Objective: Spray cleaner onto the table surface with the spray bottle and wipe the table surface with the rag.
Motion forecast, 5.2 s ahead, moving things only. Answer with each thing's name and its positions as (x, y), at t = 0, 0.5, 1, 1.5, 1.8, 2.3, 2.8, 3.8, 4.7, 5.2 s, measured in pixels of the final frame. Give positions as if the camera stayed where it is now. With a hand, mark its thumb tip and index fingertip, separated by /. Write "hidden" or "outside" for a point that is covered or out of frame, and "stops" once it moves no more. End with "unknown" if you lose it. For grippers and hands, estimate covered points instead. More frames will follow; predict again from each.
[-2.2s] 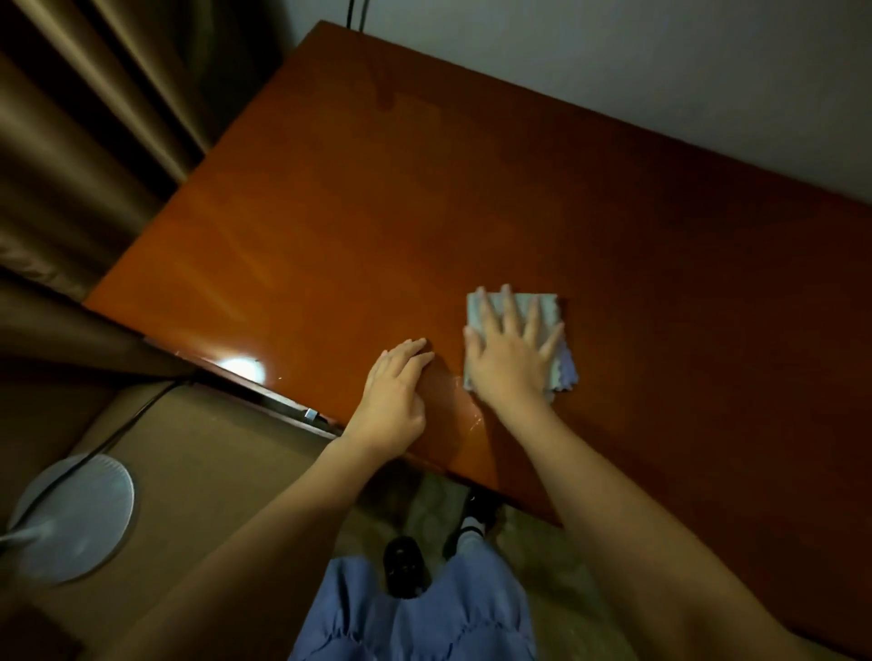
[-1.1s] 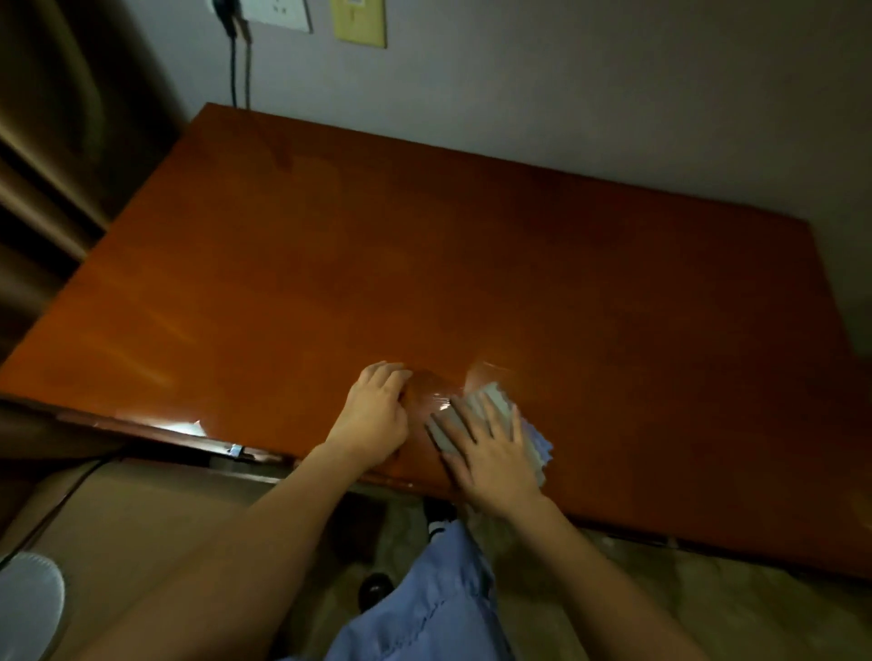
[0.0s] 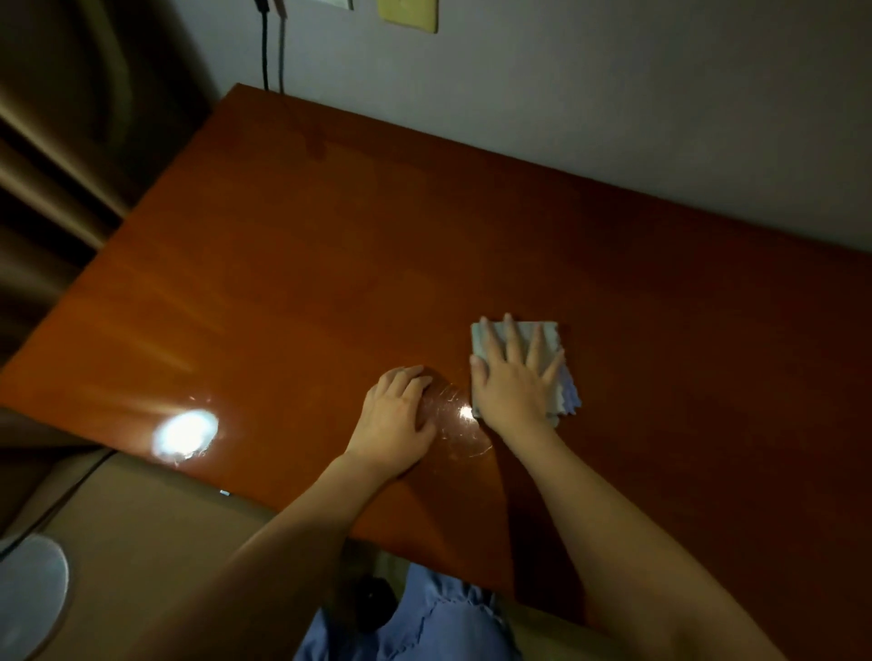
folded light blue rag: (520, 371) (601, 378) (545, 389) (525, 287) (575, 338) (544, 251) (635, 237) (605, 207) (593, 270) (668, 340)
left hand: (437, 406)/(431, 363) (456, 371)/(449, 331) (463, 342)/(456, 302) (453, 316)/(443, 279) (464, 294)/(453, 258) (481, 274)/(470, 239) (508, 258)/(502, 225) (548, 266)/(549, 234) (526, 319)/(528, 284) (515, 367)/(517, 331)
right hand: (473, 350)/(486, 313) (558, 358)/(566, 322) (507, 414)/(492, 384) (483, 277)/(487, 241) (533, 351)/(523, 327) (503, 244)/(507, 208) (600, 222)/(611, 194) (572, 191)/(580, 166) (557, 258)/(561, 224) (635, 309)/(655, 283)

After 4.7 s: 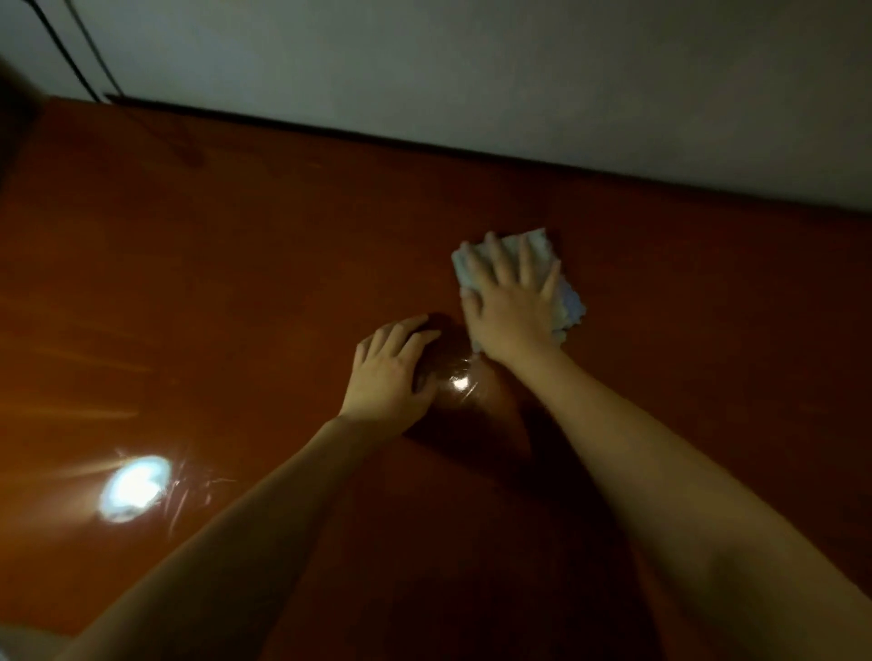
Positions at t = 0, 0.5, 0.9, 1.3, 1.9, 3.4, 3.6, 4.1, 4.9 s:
folded light blue rag: (515, 292) (609, 372) (501, 492) (579, 475) (572, 651) (632, 611) (672, 519) (621, 497) (643, 404)
left hand: (434, 369)/(435, 321) (420, 439)/(422, 388) (391, 479)/(387, 422) (391, 532)/(390, 471) (382, 601)/(383, 534) (481, 566)/(481, 505) (494, 543)/(488, 485) (508, 458)/(494, 404) (542, 377)/(524, 327)
right hand: (469, 282)/(470, 236) (566, 339)/(591, 300) (441, 507)/(436, 452) (528, 436)/(556, 392) (514, 621)/(528, 557) (571, 610)/(564, 550) (623, 485)/(633, 436) (569, 521)/(552, 469) (598, 426)/(580, 385)

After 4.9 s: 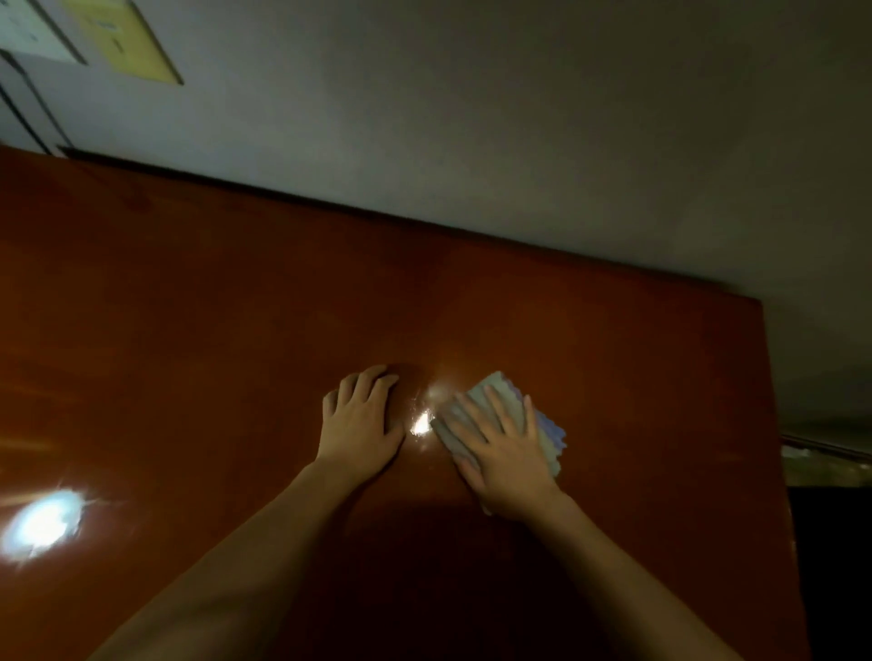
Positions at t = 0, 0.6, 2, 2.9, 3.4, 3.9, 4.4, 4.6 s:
folded light blue rag: (497, 435) (462, 313) (558, 297) (508, 427) (614, 463) (556, 641) (448, 626) outside
left hand: (404, 408)/(394, 363) (404, 333)/(399, 294) (473, 349)/(471, 313) (436, 433)/(427, 389) (451, 478)/(443, 433) (399, 565)/(394, 504) (363, 646)/(364, 579) (365, 658)/(364, 587)
right hand: (455, 454)/(448, 417) (419, 307)/(422, 270) (521, 276)/(533, 245) (461, 429)/(458, 389) (574, 424)/(595, 391) (500, 647)/(491, 586) (392, 617)/(406, 551) outside/(425, 647)

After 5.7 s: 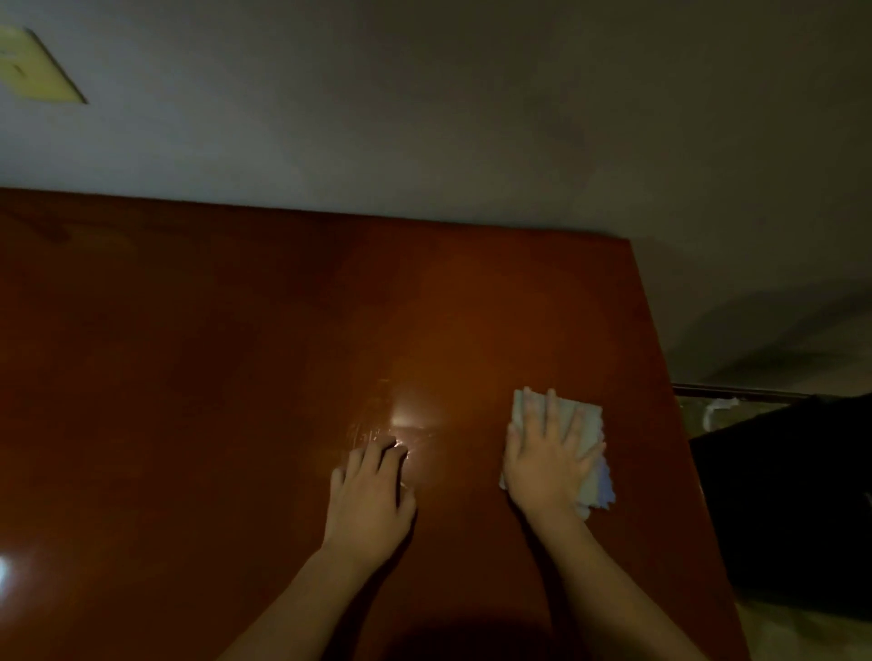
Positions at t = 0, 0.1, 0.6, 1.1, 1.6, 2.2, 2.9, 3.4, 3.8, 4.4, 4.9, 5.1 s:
folded light blue rag: (556, 451) (505, 442) (595, 397) (518, 365) (481, 274) (551, 250) (611, 258) (613, 357) (581, 316) (640, 405) (605, 546) (676, 532)
left hand: (418, 470)/(409, 423) (412, 454)/(404, 409) (463, 439)/(452, 393) (444, 381)/(433, 346) (437, 310)/(428, 286) (466, 289)/(457, 264) (513, 301)/(506, 270) (523, 325)/(511, 294) (486, 370)/(476, 334) (484, 430)/(473, 387) (444, 499)/(435, 448) (440, 526)/(432, 470)
right hand: (512, 418)/(531, 383) (457, 427)/(464, 392) (553, 380)/(555, 351) (489, 384)/(468, 361) (442, 265)/(441, 241) (519, 234)/(524, 213) (579, 240)/(587, 219) (574, 364)/(563, 336) (541, 303)/(544, 274) (599, 380)/(602, 352) (555, 552)/(542, 507) (624, 497)/(632, 459)

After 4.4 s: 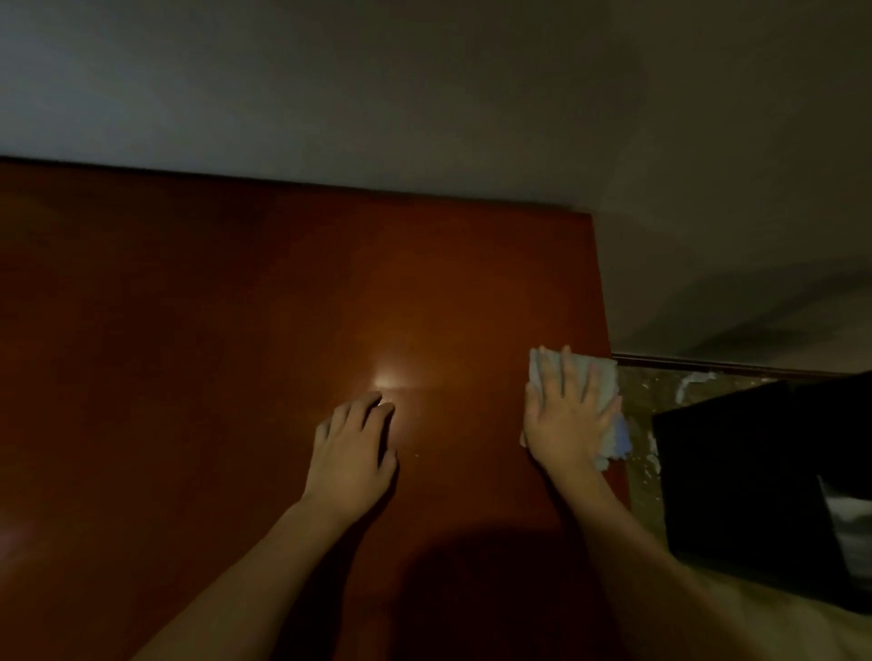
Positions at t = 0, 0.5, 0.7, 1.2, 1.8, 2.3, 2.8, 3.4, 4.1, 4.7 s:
folded light blue rag: (574, 406) (516, 557) (591, 542) (396, 579) (615, 652) (594, 429) (574, 266) (520, 231) (213, 213) outside
left hand: (398, 435)/(392, 386) (348, 509)/(344, 453) (339, 538)/(339, 478) (314, 598)/(315, 536) (439, 568)/(444, 513) (451, 400)/(454, 361) (439, 279)/(438, 248) (384, 258)/(386, 226) (64, 267)/(69, 236) outside
right hand: (532, 379)/(542, 346) (464, 562)/(458, 512) (540, 507)/(559, 463) (332, 605)/(336, 548) (567, 622)/(573, 569) (550, 411)/(556, 377) (539, 248)/(548, 223) (482, 211)/(497, 185) (165, 197)/(181, 165) outside

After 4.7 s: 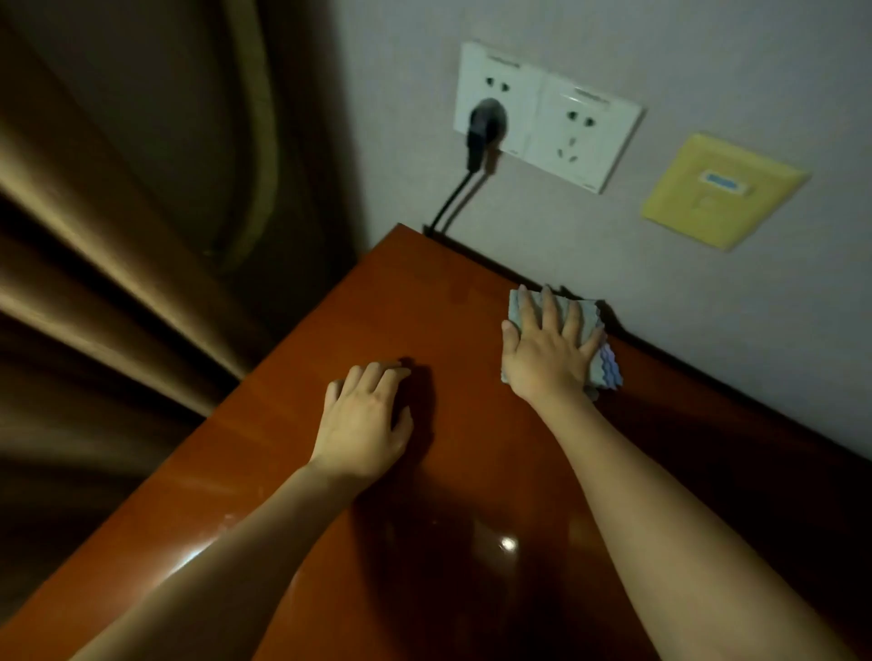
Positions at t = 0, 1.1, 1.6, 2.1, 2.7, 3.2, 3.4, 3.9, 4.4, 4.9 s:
folded light blue rag: (556, 342) (404, 314) (642, 440) outside outside outside outside outside (629, 465) (399, 341)
left hand: (413, 394)/(411, 354) (342, 386)/(330, 345) (556, 500)/(545, 442) outside outside outside outside outside (532, 570)/(516, 505) (262, 482)/(260, 434)
right hand: (507, 317)/(526, 281) (355, 304)/(361, 264) (595, 408)/(609, 361) outside outside outside outside outside (574, 439)/(584, 389) (347, 332)/(354, 290)

